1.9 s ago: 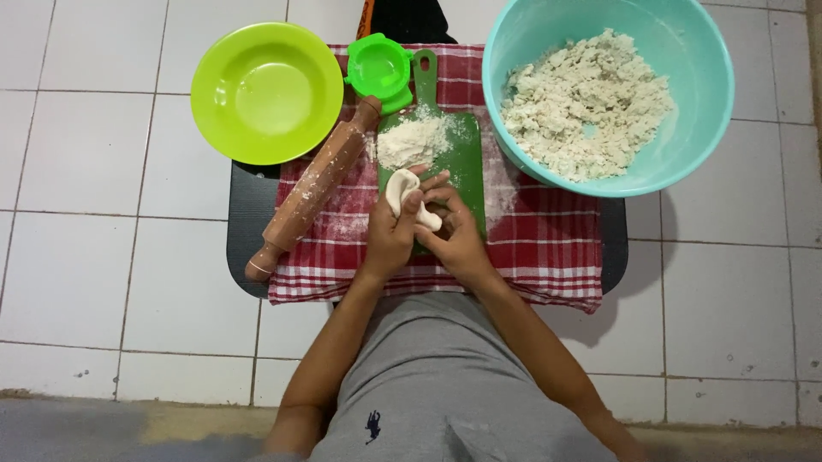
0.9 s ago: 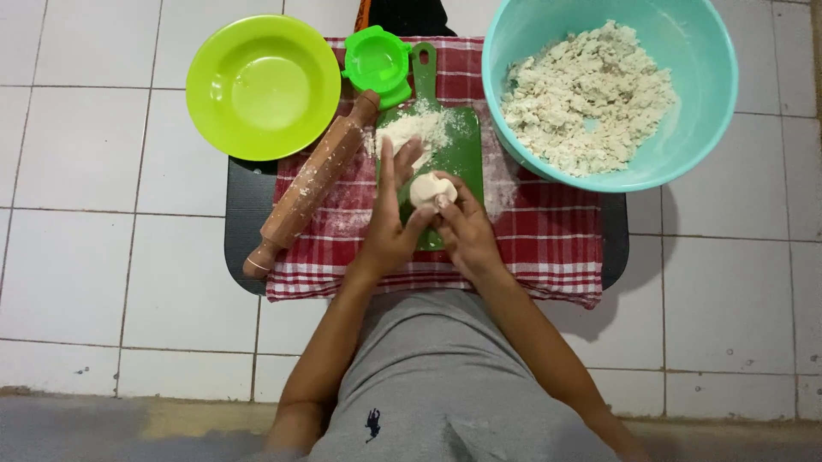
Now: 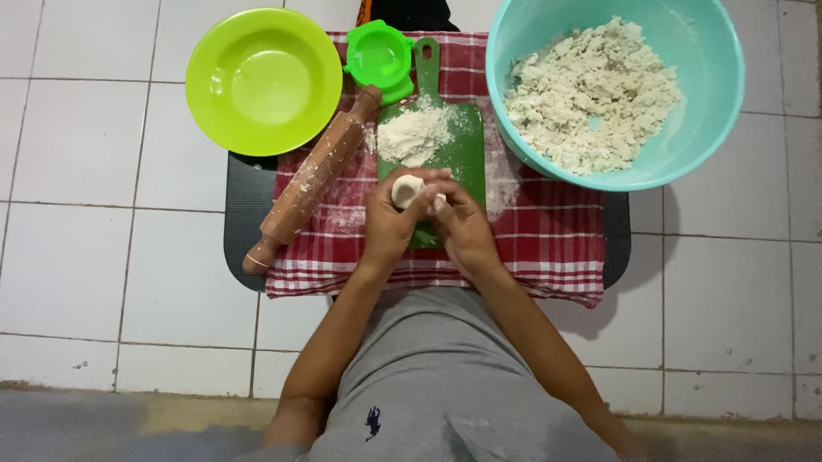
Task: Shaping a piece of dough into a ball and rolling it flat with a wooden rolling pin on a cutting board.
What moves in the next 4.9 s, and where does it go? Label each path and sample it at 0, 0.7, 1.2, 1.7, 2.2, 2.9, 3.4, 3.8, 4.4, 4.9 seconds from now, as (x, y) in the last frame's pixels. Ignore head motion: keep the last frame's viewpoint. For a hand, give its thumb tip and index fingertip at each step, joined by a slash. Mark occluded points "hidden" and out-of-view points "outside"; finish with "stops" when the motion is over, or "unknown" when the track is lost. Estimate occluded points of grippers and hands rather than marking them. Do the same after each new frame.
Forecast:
small piece of white dough: (414, 193) (421, 193) (434, 194) (428, 198) (418, 186) (416, 187) (435, 187) (430, 198) (420, 202) (413, 195)
left hand: (440, 188)/(437, 173) (397, 173)/(435, 161) (439, 225)/(418, 134) (426, 182)/(446, 168) (448, 190)/(419, 143) (370, 174)/(409, 139) (446, 197)/(415, 136) (450, 213)/(443, 160) (428, 182)/(431, 178) (392, 162)/(418, 164)
right hand: (437, 200)/(427, 190) (444, 200)/(433, 180) (445, 197)/(434, 169) (444, 204)/(438, 188) (442, 197)/(437, 182) (441, 203)/(430, 175) (459, 201)/(447, 174) (442, 203)/(432, 183) (447, 197)/(426, 186) (431, 210)/(424, 189)

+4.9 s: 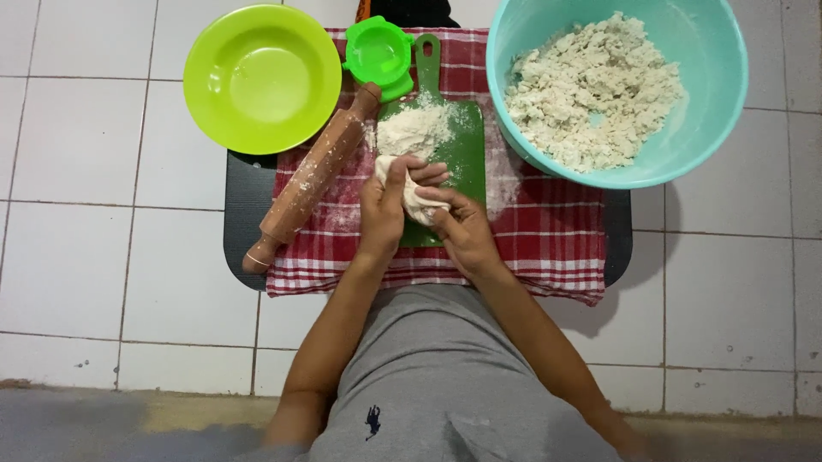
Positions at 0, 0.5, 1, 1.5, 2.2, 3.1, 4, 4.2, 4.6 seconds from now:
small piece of white dough: (412, 194) (439, 202) (426, 188) (413, 191) (415, 191) (434, 191) (427, 193) (431, 190) (411, 192)
left hand: (392, 161)/(418, 163) (461, 229)/(465, 158) (443, 190)/(422, 139) (412, 173)/(438, 170) (418, 183)/(432, 154) (428, 184)/(448, 142) (445, 195)/(427, 135) (444, 197)/(438, 147) (395, 162)/(422, 162)
right hand: (431, 209)/(424, 187) (454, 198)/(438, 175) (447, 196)/(432, 165) (432, 205)/(430, 182) (430, 204)/(439, 164) (470, 188)/(440, 175) (434, 203)/(427, 172) (437, 201)/(435, 170) (432, 209)/(426, 182)

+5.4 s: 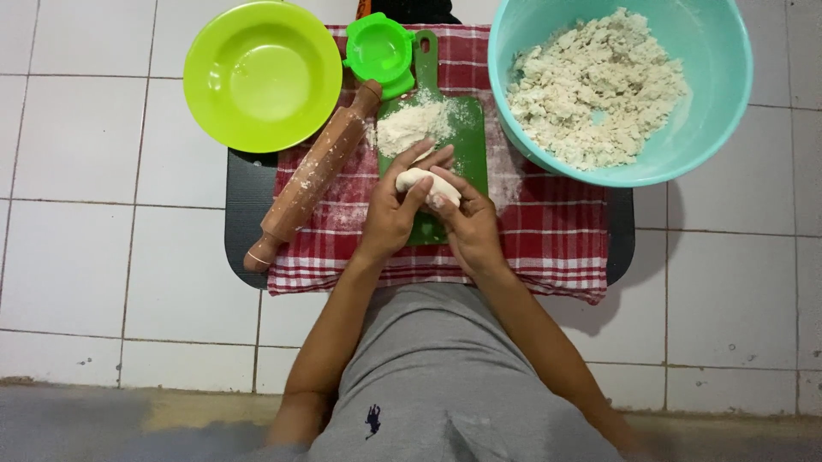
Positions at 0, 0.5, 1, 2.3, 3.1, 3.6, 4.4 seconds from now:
small piece of white dough: (429, 186) (427, 188) (443, 178) (421, 195) (411, 190) (444, 189) (429, 186)
left hand: (430, 180)/(431, 138) (412, 173)/(433, 147) (439, 189)/(421, 128) (428, 179)/(430, 186) (392, 161)/(411, 148) (450, 205)/(438, 137) (436, 176)/(439, 147)
right hand: (435, 200)/(437, 167) (447, 200)/(436, 174) (447, 191)/(449, 155) (447, 191)/(427, 173) (433, 209)/(421, 182) (454, 195)/(448, 166) (442, 199)/(443, 164)

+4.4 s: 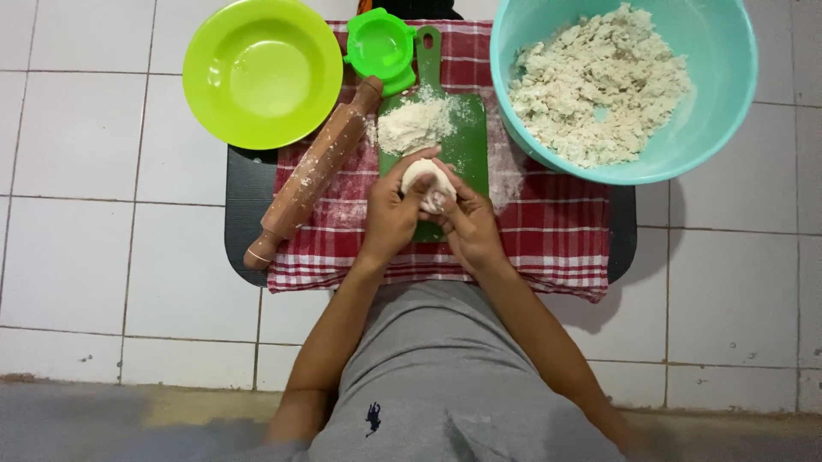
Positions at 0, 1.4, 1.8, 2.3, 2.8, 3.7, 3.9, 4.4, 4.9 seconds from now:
small piece of white dough: (428, 185) (421, 182) (446, 189) (448, 185) (440, 183) (416, 188) (425, 185) (422, 187) hidden
left hand: (434, 176)/(438, 145) (401, 171)/(423, 131) (465, 198)/(465, 146) (455, 172)/(460, 137) (430, 176)/(445, 138) (442, 172)/(441, 191) (438, 171)/(445, 147) (414, 159)/(441, 148) (478, 226)/(474, 151)
right hand: (441, 198)/(442, 163) (435, 200)/(431, 164) (461, 191)/(448, 164) (459, 186)/(445, 168) (448, 193)/(442, 165) (445, 192)/(429, 192) (439, 194)/(433, 167) (437, 201)/(432, 173) (471, 183)/(452, 178)

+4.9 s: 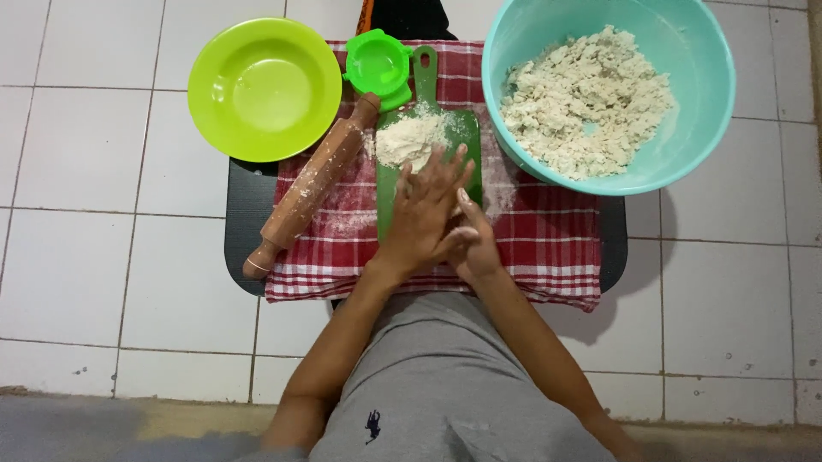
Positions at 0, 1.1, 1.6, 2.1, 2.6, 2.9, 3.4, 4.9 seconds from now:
small piece of white dough: hidden (430, 195) (420, 204) (421, 197) (435, 197) (447, 196) (445, 187) (417, 196)
left hand: (475, 235)/(471, 164) (444, 195)/(446, 161) (396, 179)/(429, 188) (412, 174)/(427, 152) (448, 205)/(454, 154) (466, 241)/(448, 153) (440, 191)/(447, 150) (412, 178)/(433, 169)
right hand: (468, 195)/(450, 190) (439, 203)/(439, 174) (448, 200)/(424, 190) (429, 209)/(429, 175) (460, 196)/(441, 180) (451, 199)/(442, 175) (461, 199)/(451, 180) (435, 213)/(429, 184)

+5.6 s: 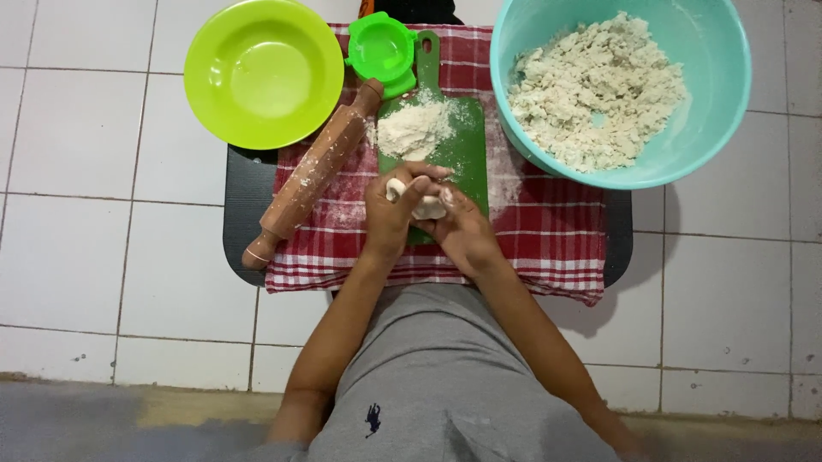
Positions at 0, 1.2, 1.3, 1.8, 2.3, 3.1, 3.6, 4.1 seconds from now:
small piece of white dough: (419, 199) (442, 182) (439, 179) (437, 179) (428, 194) (435, 174) (390, 163) (381, 166)
left hand: (429, 179)/(427, 197) (437, 207)/(433, 121) (421, 196)/(399, 114) (448, 189)/(433, 158) (432, 199)/(419, 156) (430, 184)/(428, 156) (394, 165)/(381, 150) (384, 171)/(372, 155)
right hand: (448, 198)/(432, 186) (454, 182)/(448, 157) (451, 187)/(445, 151) (460, 192)/(443, 144) (449, 188)/(441, 169) (449, 186)/(453, 161) (444, 147)/(435, 125) (414, 130)/(413, 130)

